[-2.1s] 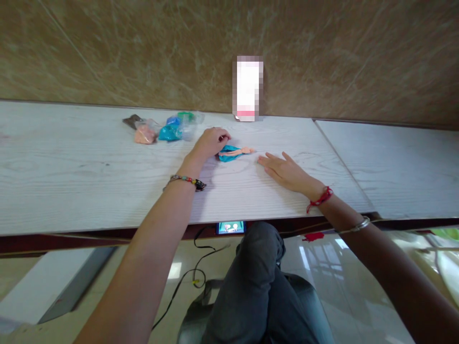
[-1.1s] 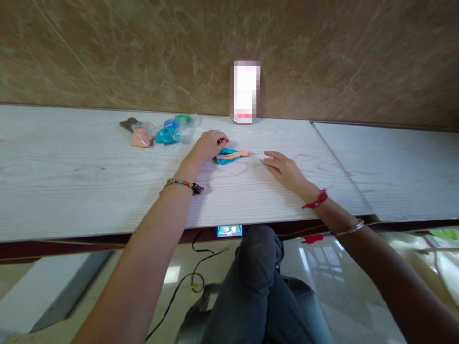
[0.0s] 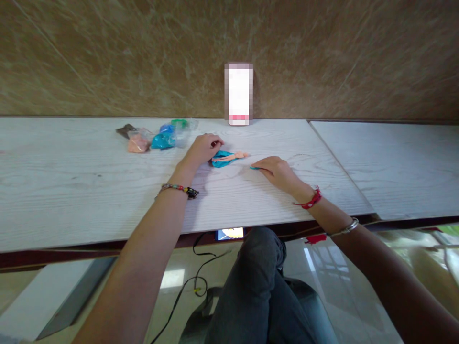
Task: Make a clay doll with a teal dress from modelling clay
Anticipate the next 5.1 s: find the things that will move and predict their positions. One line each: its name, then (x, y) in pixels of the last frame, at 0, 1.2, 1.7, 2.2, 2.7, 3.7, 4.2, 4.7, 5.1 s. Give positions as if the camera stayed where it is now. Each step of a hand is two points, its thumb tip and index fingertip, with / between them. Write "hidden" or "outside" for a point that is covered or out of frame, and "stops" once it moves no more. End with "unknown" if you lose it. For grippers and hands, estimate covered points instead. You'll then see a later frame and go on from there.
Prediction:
right hand: (258, 168)/(249, 169) (258, 179)/(250, 172) (261, 175)/(252, 166) (256, 181)/(248, 175) (260, 178)/(252, 166) (265, 178)/(258, 167) (254, 177)/(248, 170) (255, 172)/(247, 167) (249, 171)/(243, 166)

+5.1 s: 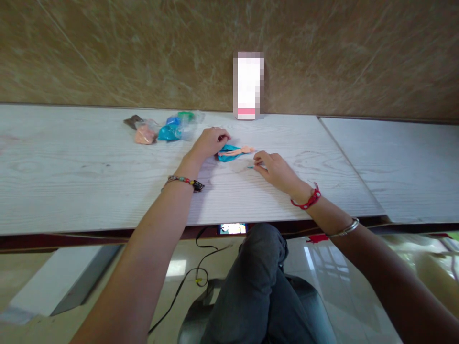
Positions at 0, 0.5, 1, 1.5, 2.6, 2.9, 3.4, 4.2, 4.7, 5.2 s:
left hand: (225, 140)/(230, 141) (225, 140)/(230, 141) (225, 139)/(230, 141) (225, 139)/(230, 141) (225, 140)/(231, 141) (226, 139)/(231, 141) (226, 139)/(231, 141) (226, 140)/(230, 141) (226, 140)/(230, 141) (246, 162)/(250, 163)
right hand: (255, 166)/(249, 161) (254, 172)/(249, 174) (256, 172)/(248, 169) (256, 170)/(253, 172) (257, 170)/(250, 170) (254, 171)/(249, 172) (256, 169)/(250, 171) (258, 167)/(249, 170) (260, 164)/(254, 168) (268, 168)/(255, 167)

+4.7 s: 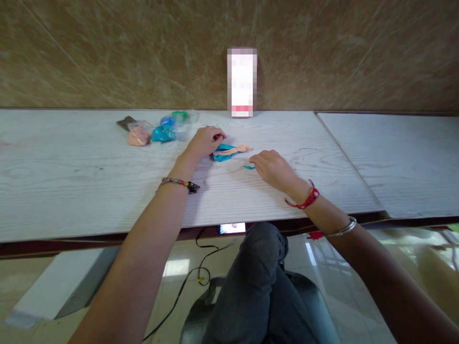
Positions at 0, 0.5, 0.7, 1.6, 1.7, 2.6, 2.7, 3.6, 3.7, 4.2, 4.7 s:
left hand: (221, 139)/(226, 141) (242, 161)/(246, 162) (240, 172)/(247, 167) (240, 178)/(245, 173) (241, 177)/(245, 173) (245, 182)/(249, 172) (247, 184)/(250, 172) (247, 184)/(250, 173) (247, 184)/(250, 172) (248, 185)/(252, 172) (251, 183)/(254, 165)
right hand: (257, 163)/(250, 167) (265, 166)/(251, 166) (264, 167)/(251, 168) (260, 170)/(247, 170) (262, 170)/(248, 168) (269, 169)/(255, 170) (269, 170)/(255, 172) (267, 171)/(252, 168) (266, 171)/(253, 169) (276, 168)/(258, 164) (275, 173)/(260, 170)

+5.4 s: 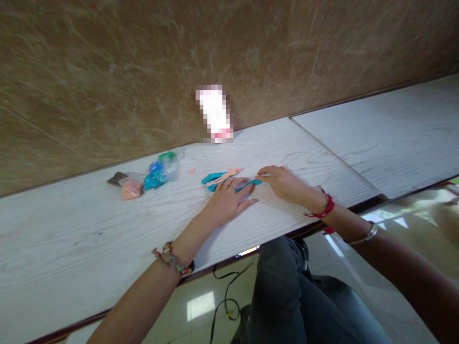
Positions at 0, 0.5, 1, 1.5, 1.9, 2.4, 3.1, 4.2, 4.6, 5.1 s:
right hand: (271, 179)/(253, 179) (269, 181)/(251, 180) (270, 183)/(254, 185) (273, 181)/(257, 180) (277, 179)/(258, 177) (277, 179)/(257, 178) (276, 178)/(257, 174) (279, 180)/(261, 177) (279, 179)/(259, 175) (278, 185)/(260, 185)

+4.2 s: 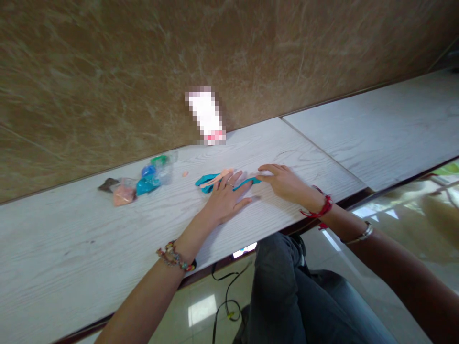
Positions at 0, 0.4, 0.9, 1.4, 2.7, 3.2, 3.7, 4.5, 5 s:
right hand: (271, 179)/(254, 177) (271, 178)/(252, 174) (270, 183)/(253, 184) (263, 181)/(250, 174) (266, 189)/(256, 182) (267, 187)/(258, 177) (264, 184)/(254, 175) (267, 187)/(254, 181) (269, 175)/(257, 166)

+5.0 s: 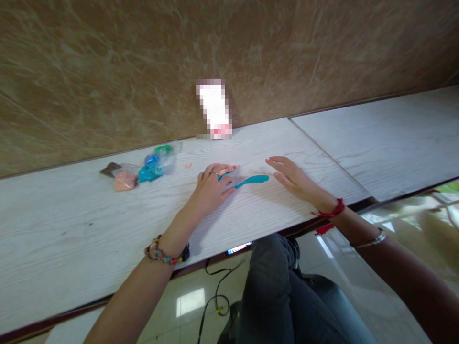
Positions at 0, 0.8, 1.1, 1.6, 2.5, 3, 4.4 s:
teal clay strip: (253, 180) (237, 187) (250, 183) (254, 181) (270, 165) (234, 161) (210, 181)
left hand: (234, 188)/(233, 185) (209, 174)/(209, 174) (208, 173)/(208, 173) (209, 173)/(209, 170) (222, 174)/(223, 171) (238, 176)/(232, 168) (199, 184)/(198, 183)
right hand: (273, 175)/(262, 165) (240, 187)/(239, 189) (241, 187)/(239, 187) (242, 182)/(239, 185) (266, 155)/(270, 153) (231, 141)/(237, 145) (225, 172)/(224, 173)

